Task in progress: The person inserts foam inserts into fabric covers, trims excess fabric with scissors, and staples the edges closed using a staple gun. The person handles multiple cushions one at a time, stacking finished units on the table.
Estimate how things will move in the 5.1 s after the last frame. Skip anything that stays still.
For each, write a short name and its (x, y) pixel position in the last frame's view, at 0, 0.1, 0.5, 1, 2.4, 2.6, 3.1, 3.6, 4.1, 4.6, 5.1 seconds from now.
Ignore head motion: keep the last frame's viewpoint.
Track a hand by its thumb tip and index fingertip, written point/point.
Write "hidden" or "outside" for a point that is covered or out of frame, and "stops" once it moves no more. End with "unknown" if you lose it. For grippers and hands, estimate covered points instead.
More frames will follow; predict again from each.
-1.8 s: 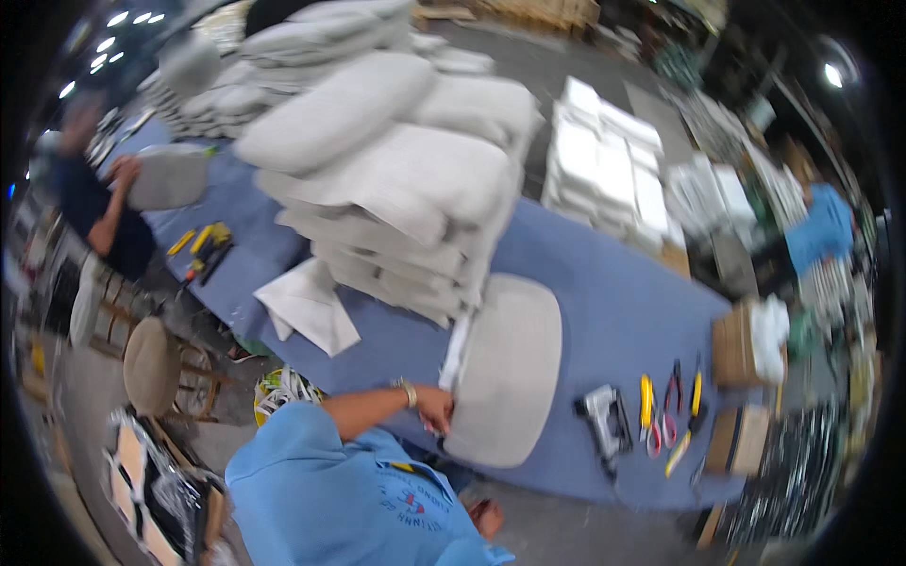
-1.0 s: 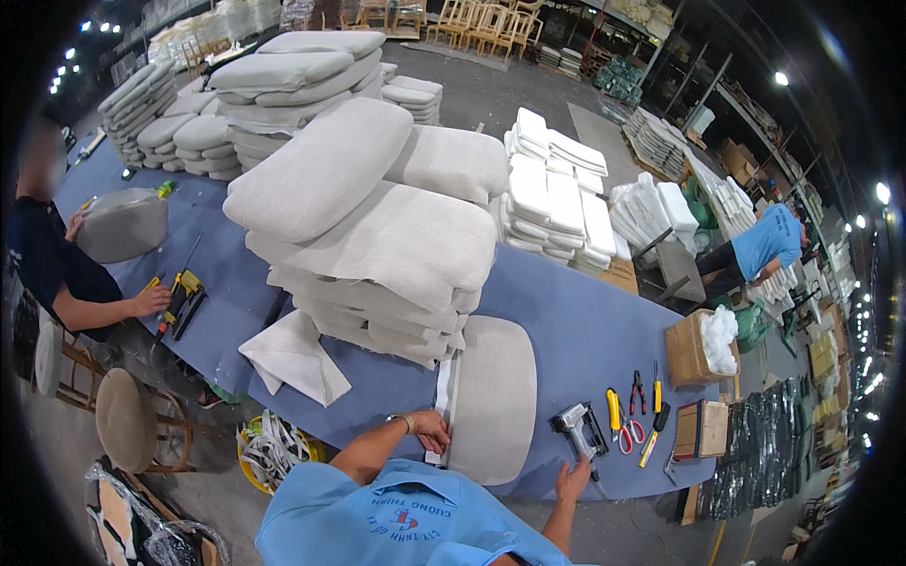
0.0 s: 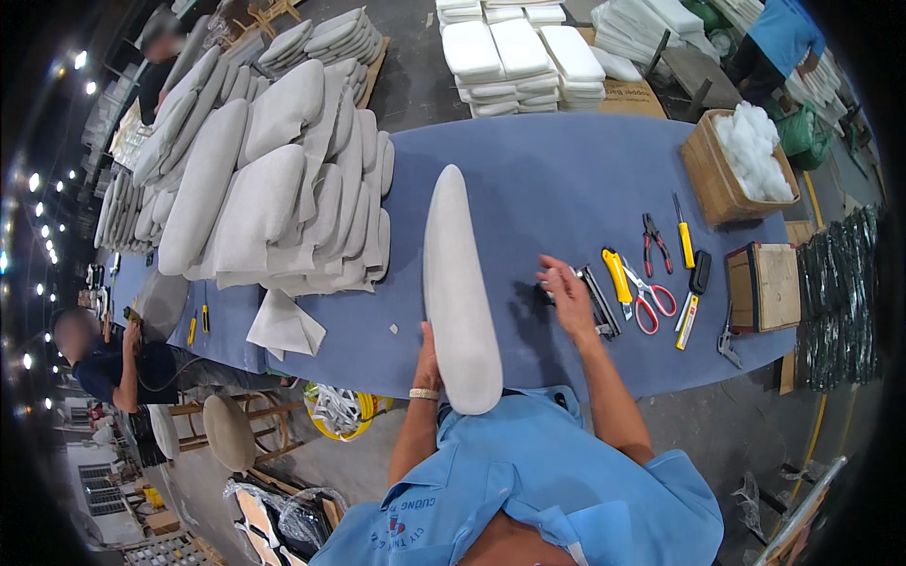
grey fabric-covered cushion: (460, 290) (468, 283) (478, 268) (436, 243) (458, 361) (453, 370) (473, 375) (471, 372) (479, 364) stops
left hand: (429, 319)/(453, 318) (436, 314)/(448, 312) (452, 261)/(461, 248) (381, 251)/(405, 217) (462, 395)/(475, 374) (453, 395)/(461, 376) (531, 375)/(519, 332) (520, 354)/(523, 320) (533, 343)/(526, 298) (540, 309)/(534, 300) (541, 313)/(541, 292)
right hand: (541, 279)/(542, 260) (508, 282)/(506, 259) (480, 248)/(473, 235) (466, 247)/(458, 217) (543, 415)/(537, 378) (570, 389)/(556, 358) (563, 277)/(534, 290) (555, 330)/(540, 304) (536, 304)/(536, 295) (555, 288)/(557, 284) (550, 292)/(554, 287)

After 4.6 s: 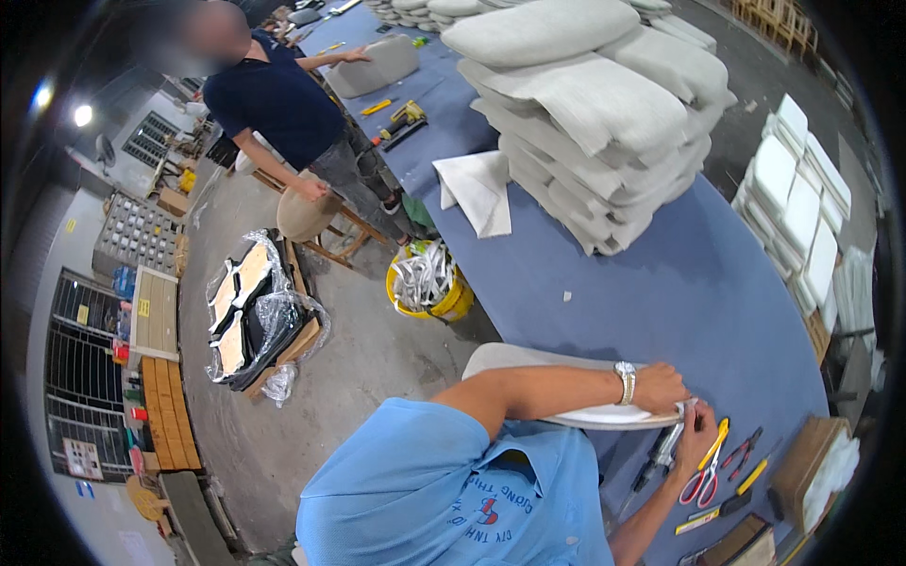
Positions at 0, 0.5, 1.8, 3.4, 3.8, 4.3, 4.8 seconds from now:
grey fabric-covered cushion: (573, 388) (594, 399) (571, 352) (581, 371) (582, 373) (580, 366) (601, 335)
left hand: (670, 410)/(671, 400) (669, 414)/(680, 400) (491, 352)/(492, 322) (493, 334)/(494, 322) (483, 330)/(483, 321) (486, 328)/(491, 308) (517, 306)/(523, 279)
right hand: (688, 408)/(691, 407) (687, 408)/(689, 407) (660, 346)/(670, 315) (502, 324)/(511, 317) (500, 325)/(499, 314) (505, 319)/(498, 306) (534, 291)/(532, 282)

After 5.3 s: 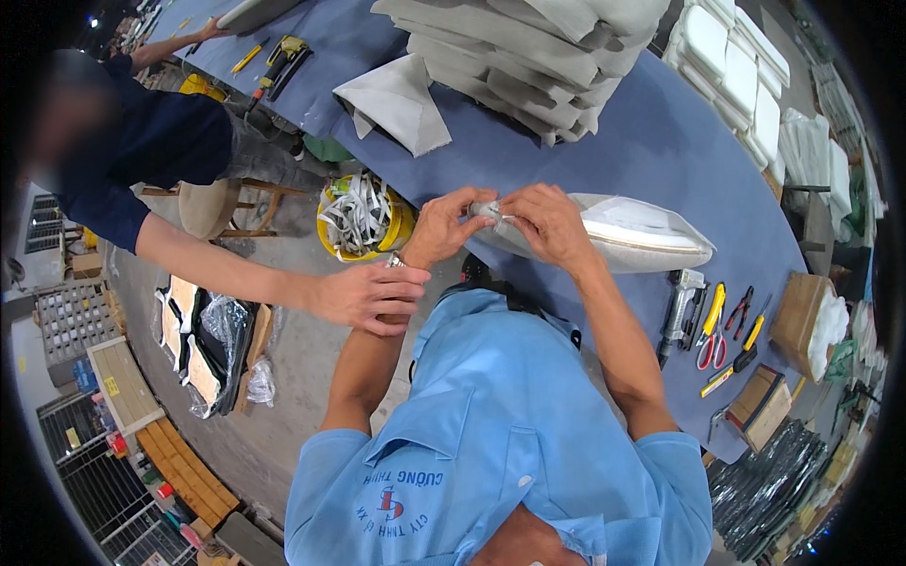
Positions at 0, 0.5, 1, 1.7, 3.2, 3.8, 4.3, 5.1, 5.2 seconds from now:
grey fabric-covered cushion: (597, 232) (602, 233) (609, 246) (621, 248) (616, 276) (831, 180) outside outside (673, 5)
left hand: (492, 224)/(491, 196) (494, 225)/(499, 204) (502, 242)/(513, 218) (496, 242)/(516, 214) (611, 306)/(635, 277) (697, 234)/(752, 63) outside outside outside
right hand: (512, 221)/(507, 212) (516, 228)/(506, 218) (525, 239)/(518, 232) (515, 236)/(520, 225) (618, 295)/(618, 270) (849, 138)/(824, 85) outside (710, 51)/(687, 65) (739, 85)/(730, 112)

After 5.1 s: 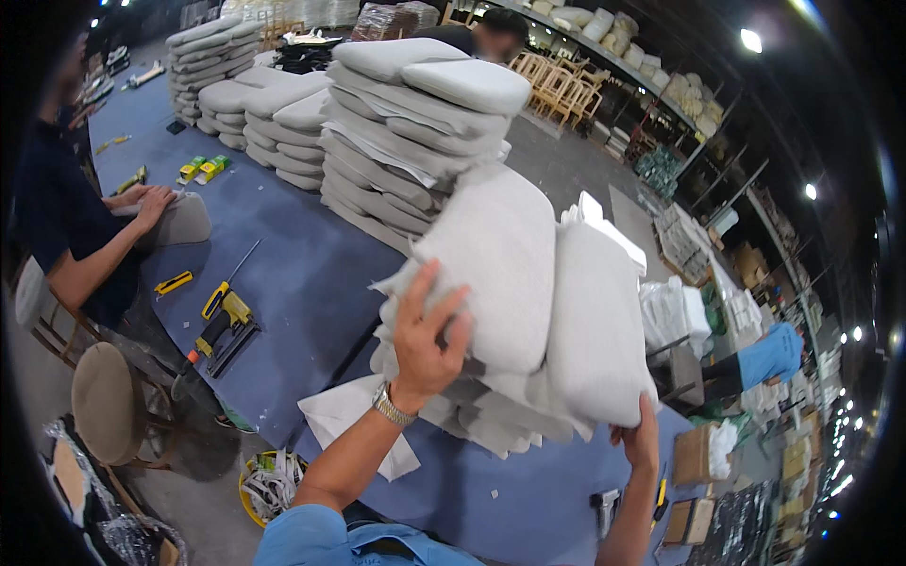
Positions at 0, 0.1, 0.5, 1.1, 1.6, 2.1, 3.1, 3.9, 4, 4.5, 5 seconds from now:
grey fabric-covered cushion: (488, 269) (485, 267) (572, 299) stops
grey fabric-covered cushion: hidden hidden (415, 3) (569, 61) hidden (681, 519) (643, 496) (662, 480) (655, 471) (632, 473) (641, 481)
silver pneumatic staple gun: (604, 511) (604, 511) (604, 511) (604, 511) (604, 511) (604, 511) (609, 515) (644, 506) stops
left hand: (456, 311)/(453, 282) (425, 311)/(424, 279) (301, 365)/(290, 339) (363, 309)/(359, 285) (581, 364)/(583, 334) (440, 454)/(425, 423) (691, 465)/(694, 436) (658, 470)/(661, 443) (634, 480)/(629, 457) (578, 508)/(563, 492) (682, 446)/(666, 422)
right hand: (644, 394)/(622, 400) (658, 409)/(647, 421) (602, 192)/(613, 178) (592, 60)/(631, 72) unknown

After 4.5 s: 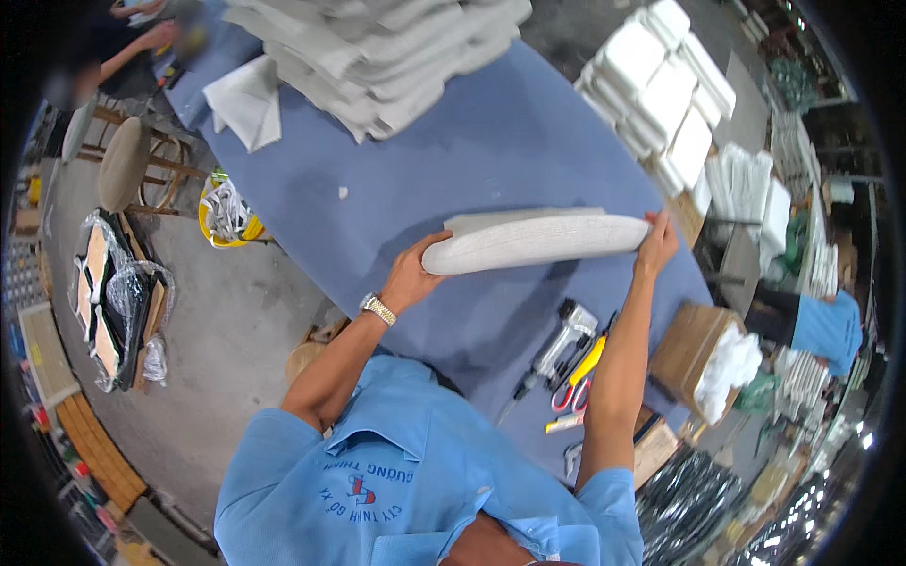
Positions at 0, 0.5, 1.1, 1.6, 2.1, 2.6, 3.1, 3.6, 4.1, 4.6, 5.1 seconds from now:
grey fabric-covered cushion: (538, 242) (484, 212) (552, 300) (526, 254) (564, 272) (650, 244) (616, 218) (478, 206) (515, 318) (518, 312) (509, 287)
left hand: (456, 273)/(443, 234) (563, 131)/(544, 73) (654, 316)/(672, 274) (681, 216)/(632, 178) (627, 236)/(571, 181) (560, 267)/(551, 203) (477, 255)/(468, 222) (402, 122)/(392, 57) (618, 178)/(620, 144) (498, 261)/(515, 231) (556, 215)/(554, 219)
right hand: (664, 216)/(647, 218) (614, 152)/(597, 98) (629, 215)/(623, 157) (662, 197)/(624, 173) (717, 152)/(670, 141) (750, 194)/(706, 191) (731, 208)/(701, 205) (588, 267)/(562, 252) (586, 307)/(633, 224) (574, 265)/(657, 214) (611, 234)/(626, 219)

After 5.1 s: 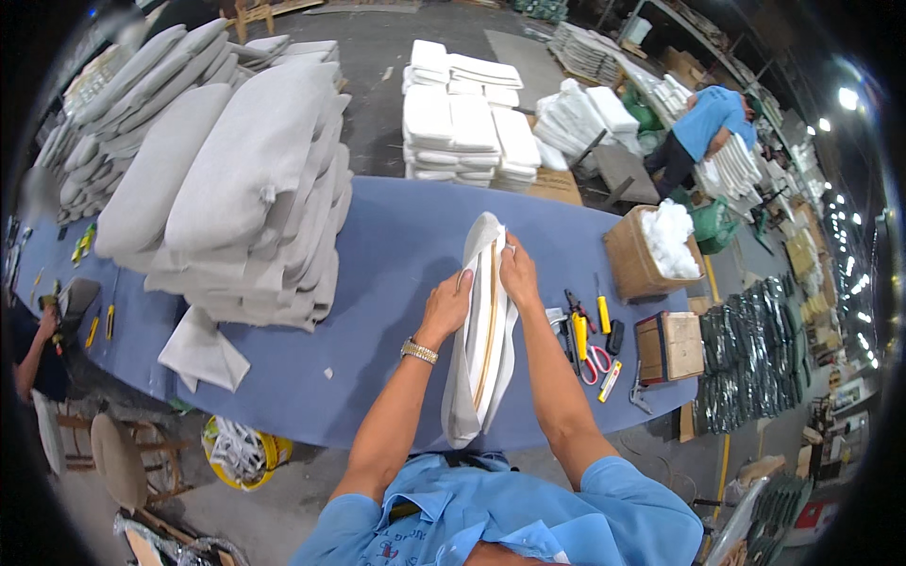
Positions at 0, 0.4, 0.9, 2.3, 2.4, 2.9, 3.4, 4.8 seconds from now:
grey fabric-covered cushion: (478, 333) (479, 324) (497, 305) (473, 268) (472, 269) (484, 296) (488, 294) (495, 279)
silver pneumatic staple gun: (558, 330) (558, 330) (558, 330) (558, 330) (558, 330) (558, 330) (558, 330) (547, 271)
left hand: (466, 270)/(468, 274) (482, 263)/(477, 271) (509, 234)/(515, 242) (450, 250)/(461, 256) (455, 253)/(466, 259) (480, 232)/(488, 229) (494, 242)/(496, 226) (500, 262)/(498, 224)
right hand: (507, 248)/(508, 231) (499, 236)/(498, 220) (515, 240)/(516, 235) (472, 245)/(475, 252) (476, 245)/(478, 254) (498, 254)/(500, 260) (514, 280)/(518, 271) (541, 254)/(527, 231)

